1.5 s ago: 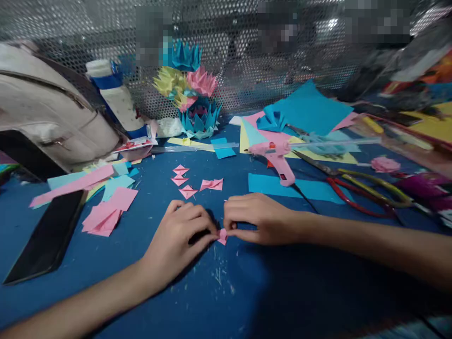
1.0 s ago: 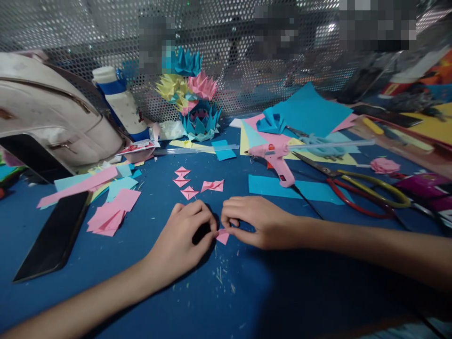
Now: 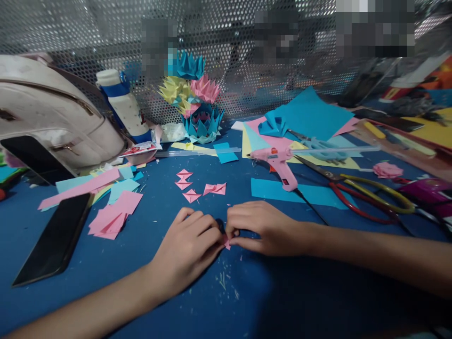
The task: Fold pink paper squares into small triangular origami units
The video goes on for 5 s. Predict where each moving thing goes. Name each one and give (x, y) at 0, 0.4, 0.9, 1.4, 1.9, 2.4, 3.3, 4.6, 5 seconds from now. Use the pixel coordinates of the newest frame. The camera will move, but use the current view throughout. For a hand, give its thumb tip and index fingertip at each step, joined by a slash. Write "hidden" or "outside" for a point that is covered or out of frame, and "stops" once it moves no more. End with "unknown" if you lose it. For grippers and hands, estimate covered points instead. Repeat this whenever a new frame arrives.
small folded pink origami unit: (227, 243) (222, 248) (210, 248) (204, 243) (206, 242) (204, 240) (206, 243) stops
left hand: (225, 239)/(222, 243) (219, 240)/(215, 244) (199, 245)/(201, 247) (190, 256)/(204, 248) (188, 259)/(205, 247) (184, 260)/(206, 247) stops
right hand: (228, 240)/(231, 239) (227, 244)/(232, 245) (214, 246)/(214, 245) (213, 240)/(215, 242) (208, 251)/(209, 242) (210, 239)/(214, 240) (208, 240)/(214, 238) (209, 245)/(222, 244) (208, 246)/(215, 242)

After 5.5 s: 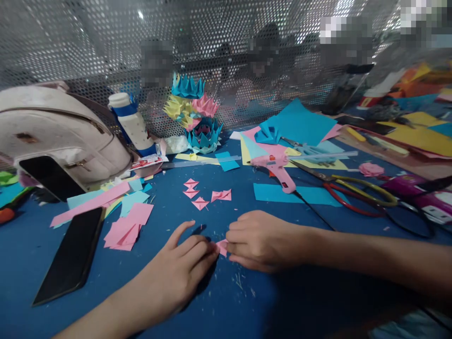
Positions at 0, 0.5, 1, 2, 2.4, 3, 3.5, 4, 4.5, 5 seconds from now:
small folded pink origami unit: (222, 248) (224, 248) (224, 249) (224, 240) (186, 203) hidden hidden (182, 207) stops
left hand: (201, 263)/(222, 253) (197, 263)/(222, 258) (227, 248)/(219, 248) (220, 231)/(220, 242) (185, 196)/(183, 196) (196, 208)/(205, 195) (214, 227)/(223, 202) (147, 199)/(143, 200) (164, 222)/(164, 216) (147, 218)/(148, 211)
right hand: (230, 253)/(239, 250) (231, 253)/(245, 252) (229, 250)/(229, 244) (225, 244)/(230, 243) (230, 235)/(221, 240) (232, 237)/(223, 246) (232, 238)/(224, 248) stops

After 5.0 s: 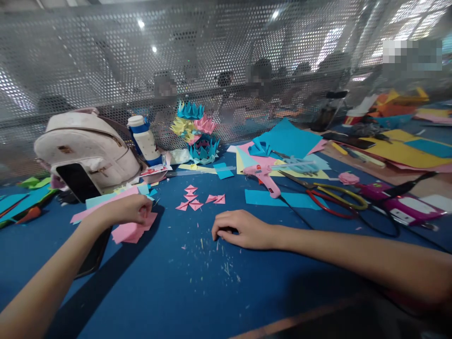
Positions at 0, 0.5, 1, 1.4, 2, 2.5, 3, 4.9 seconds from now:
pink paper square: (148, 220) (167, 222) (195, 222) stops
pink paper square: hidden hidden hidden hidden (168, 209) (214, 218) (211, 209) hidden
pink paper square: hidden hidden hidden hidden (161, 214) (208, 230) (212, 223) (207, 230)
pile of pink paper squares: (128, 233) (139, 233) (141, 231) (141, 230) (132, 232) (132, 232) (132, 232) (133, 225)
left hand: (151, 217)/(152, 211) (166, 215)/(164, 218) (151, 216)/(154, 209) (152, 213)/(149, 208) (166, 204)/(158, 207) (208, 217)/(201, 225) (156, 221)/(154, 217) (133, 200)/(131, 200)
right hand: (221, 233)/(215, 241) (221, 233)/(215, 242) (221, 232)/(215, 242) (222, 233)/(216, 242) (222, 233)/(216, 242) (212, 228)/(216, 230) (215, 218)/(228, 227) (220, 257)/(211, 259)

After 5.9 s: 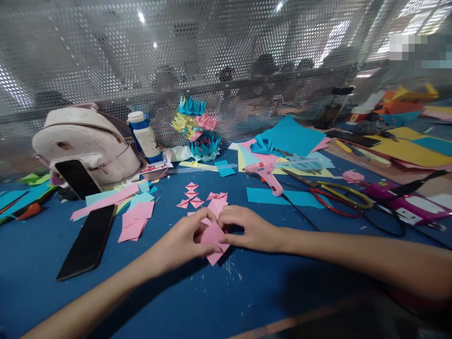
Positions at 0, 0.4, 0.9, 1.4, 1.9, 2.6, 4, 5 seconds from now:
pink paper square: (214, 242) (217, 240) (220, 241) (220, 237) (219, 237) (218, 238) (216, 232) (218, 239)
left hand: (218, 243)/(214, 228) (211, 239)/(213, 236) (210, 244)/(218, 242) (207, 247)/(219, 244) (207, 247)/(219, 246) (208, 252)/(217, 248) (211, 234)/(209, 237) (204, 248)/(216, 244)
right hand: (216, 238)/(224, 235) (221, 236)/(230, 236) (226, 237)/(218, 239) (227, 242)/(222, 242) (229, 241)/(224, 244) (229, 242)/(224, 243) (224, 239)/(231, 240) (228, 242)/(222, 246)

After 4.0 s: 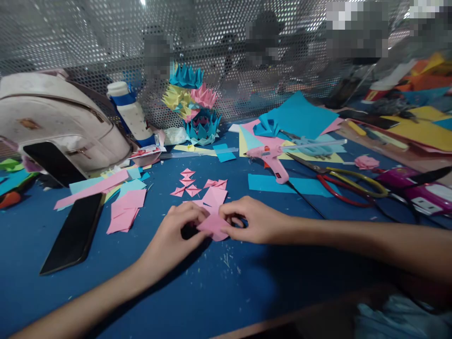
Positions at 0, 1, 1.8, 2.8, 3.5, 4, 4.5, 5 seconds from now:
pink paper square: (215, 226) (217, 235) (215, 235) (212, 236) (213, 237) (213, 234) (215, 226) (217, 223)
left hand: (209, 227)/(206, 230) (201, 245)/(214, 238) (199, 248)/(213, 244) (203, 245)/(214, 241) (202, 247)/(214, 242) (213, 237)/(212, 226) (208, 224)/(216, 221) (210, 223)/(213, 219)
right hand: (223, 232)/(231, 233) (227, 237)/(220, 239) (232, 238)/(222, 240) (221, 242)/(214, 234) (229, 241)/(238, 238) (218, 227)/(222, 227) (218, 216)/(224, 224) (218, 221)/(211, 201)

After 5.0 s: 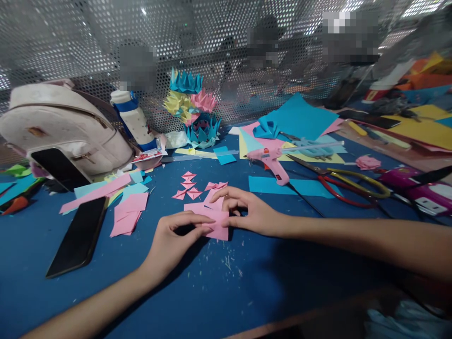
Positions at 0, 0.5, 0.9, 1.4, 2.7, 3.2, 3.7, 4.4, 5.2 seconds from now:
pink paper square: (218, 225) (217, 224) (217, 229) (218, 234) (219, 230) (220, 235) (220, 236) (220, 232) (221, 229)
left hand: (210, 225)/(214, 221) (211, 226)/(211, 224) (211, 227)/(214, 225) (214, 231)/(216, 225) (221, 227)/(217, 238) (220, 229)/(220, 230) (220, 227)/(220, 230) stops
right hand: (219, 224)/(211, 203) (218, 233)/(214, 219) (220, 226)/(211, 226) (216, 240)/(217, 236) (218, 238)/(215, 221) (218, 242)/(212, 220) (217, 245)/(212, 222) (217, 235)/(216, 223) (219, 227)/(214, 210)

